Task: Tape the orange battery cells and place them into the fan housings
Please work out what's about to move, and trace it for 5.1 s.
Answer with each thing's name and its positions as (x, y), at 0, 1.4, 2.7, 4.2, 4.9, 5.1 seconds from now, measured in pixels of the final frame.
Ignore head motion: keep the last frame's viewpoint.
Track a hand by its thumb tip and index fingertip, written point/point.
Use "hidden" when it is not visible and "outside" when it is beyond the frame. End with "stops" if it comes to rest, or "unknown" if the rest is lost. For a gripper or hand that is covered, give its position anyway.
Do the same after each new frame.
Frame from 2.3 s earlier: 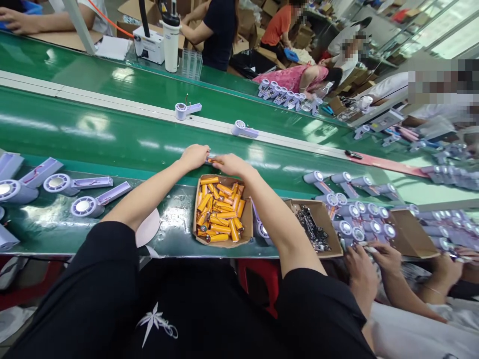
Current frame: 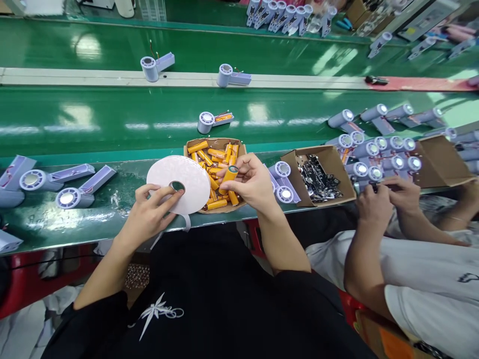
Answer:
white tape roll: (178, 185) (170, 201) (158, 201) stops
purple fan housing: (85, 189) (85, 189) (92, 183) (179, 140) (180, 125) (183, 125)
orange battery cell: (228, 178) (340, 152) (239, 186) (172, 124) (183, 123) (185, 123)
left hand: (173, 208)/(184, 189) (174, 225)/(178, 207) (96, 197)/(96, 184) (183, 128)/(182, 132) (188, 111)/(190, 113) (189, 110)/(191, 113)
right hand: (218, 188)/(233, 170) (326, 146)/(332, 140) (251, 192)/(259, 175) (186, 135)/(185, 124) (191, 133)/(188, 126) (188, 136)/(189, 129)

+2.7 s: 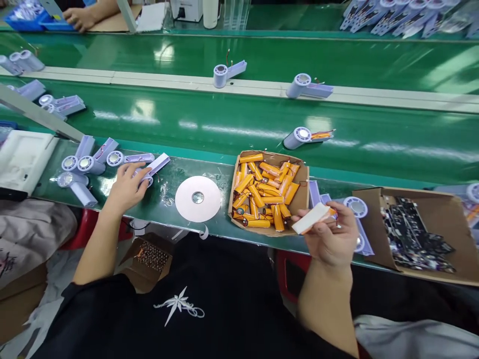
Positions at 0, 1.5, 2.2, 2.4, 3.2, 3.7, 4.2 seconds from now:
white tape roll: (198, 198) (198, 198) (198, 198) (198, 198) (195, 196) (178, 179) (184, 165)
purple fan housing: (152, 169) (232, 145) (238, 130) (241, 130) (281, 132) stops
orange battery cell: (314, 219) (242, 132) (245, 130) (250, 131) (291, 139) stops
left hand: (150, 180)/(152, 170) (238, 133)/(236, 136) (248, 116)/(248, 119) (249, 116)/(250, 119) (179, 209)/(192, 200) (184, 210)/(185, 189) (198, 194)/(195, 177)
right hand: (310, 222)/(323, 205) (243, 142)/(244, 130) (244, 140)/(244, 131) (240, 141)/(243, 135) (294, 238)/(284, 235) (247, 241)/(236, 229) (237, 215)/(240, 199)

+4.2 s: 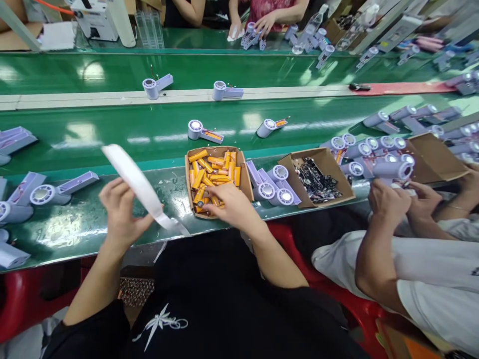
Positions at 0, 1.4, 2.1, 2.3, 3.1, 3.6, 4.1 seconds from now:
white tape roll: (133, 182) (157, 216) (148, 216) stops
purple fan housing: (64, 189) (64, 189) (157, 144) (157, 140) (162, 136) (165, 140) (199, 135)
orange battery cell: hidden (269, 170) (196, 135) (183, 128) (166, 137) (170, 141) (208, 138)
left hand: (157, 206)/(146, 189) (155, 244)/(161, 222) (153, 147)/(156, 146) (156, 142)/(158, 141) (165, 133)/(166, 134) (169, 134)/(171, 134) (166, 160)/(169, 151)
right hand: (199, 213)/(199, 197) (261, 175)/(268, 165) (203, 143)/(204, 126) (185, 136)/(181, 122) (169, 147)/(165, 137) (174, 148)/(171, 142) (197, 167)/(193, 163)

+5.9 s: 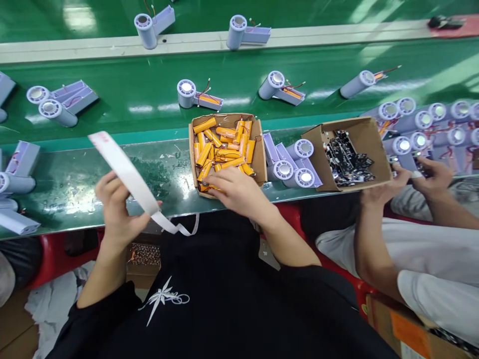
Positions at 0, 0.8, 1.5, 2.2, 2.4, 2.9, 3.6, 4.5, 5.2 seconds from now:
white tape roll: hidden (175, 177) (133, 177) (132, 177) (132, 177) (132, 177) (132, 177) (137, 154) (168, 172)
purple fan housing: (67, 109) (67, 109) (67, 109) (159, 106) (161, 111) (168, 111) (168, 99) (172, 85) (172, 85)
orange battery cell: hidden (214, 175) (260, 153) (242, 145) (226, 110) (178, 110) (187, 99) stops
right hand: (205, 196)/(198, 188) (209, 183)/(202, 159) (246, 160)/(267, 140) (233, 152)/(250, 134) (210, 115)/(223, 94) (173, 114)/(166, 104) (201, 131)/(193, 120) (193, 216)/(198, 215) (206, 130)/(199, 126)

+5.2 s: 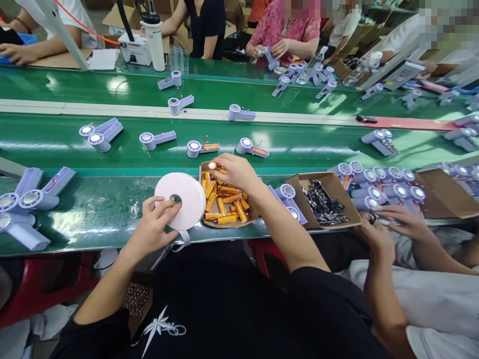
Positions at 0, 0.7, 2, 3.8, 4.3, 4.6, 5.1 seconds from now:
white tape roll: (180, 200) (185, 198) (158, 199) (158, 198) (158, 196) (164, 193) (161, 189)
purple fan housing: (201, 149) (201, 149) (201, 149) (236, 146) (240, 147) (260, 145) (260, 145)
purple fan housing: (156, 140) (156, 140) (185, 145) (220, 141) stops
orange battery cell: (210, 147) (210, 147) (210, 147) (245, 145) (249, 145) (269, 143) (269, 143)
orange battery cell: (216, 168) (222, 195) (290, 189) (227, 144) stops
left hand: (174, 221)/(182, 205) (175, 219)/(193, 207) (181, 151)/(181, 150) (163, 195)/(164, 184) (159, 217)/(164, 198) (170, 217)/(165, 199) (176, 213)/(164, 189)
right hand: (215, 171)/(210, 167) (218, 206)/(212, 195) (283, 199)/(293, 187) (243, 148)/(245, 146) (244, 145)/(248, 138) (197, 229)/(196, 220) (213, 198)/(205, 197)

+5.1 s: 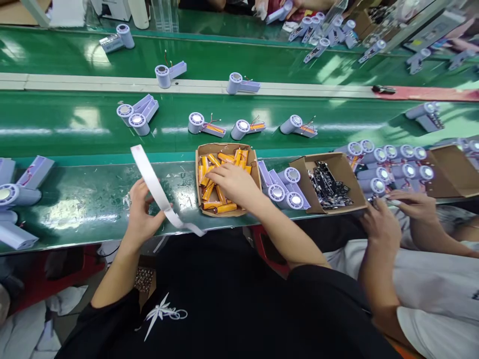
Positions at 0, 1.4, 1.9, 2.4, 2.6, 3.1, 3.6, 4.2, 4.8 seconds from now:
white tape roll: (150, 179) (168, 198) (157, 198) stops
purple fan housing: (144, 118) (144, 118) (159, 110) (172, 128) (173, 132) (179, 132) (187, 133) (201, 132) (214, 129)
orange battery cell: hidden (322, 146) (280, 182) (242, 143) (202, 126) (198, 133) (202, 135) (206, 137) (211, 132)
left hand: (171, 204)/(155, 179) (169, 224)/(174, 207) (175, 124)/(167, 115) (179, 137)/(177, 136) (182, 133)/(181, 133) (191, 131)/(189, 133) (196, 126)/(193, 129) (202, 128)/(202, 130) (205, 119)/(204, 121)
right hand: (211, 186)/(202, 185) (306, 150)/(306, 144) (278, 186)/(287, 175) (233, 148)/(244, 132) (196, 131)/(199, 116) (194, 141)/(195, 131) (194, 142)/(192, 139) (209, 146)/(212, 145) (213, 132)/(218, 141)

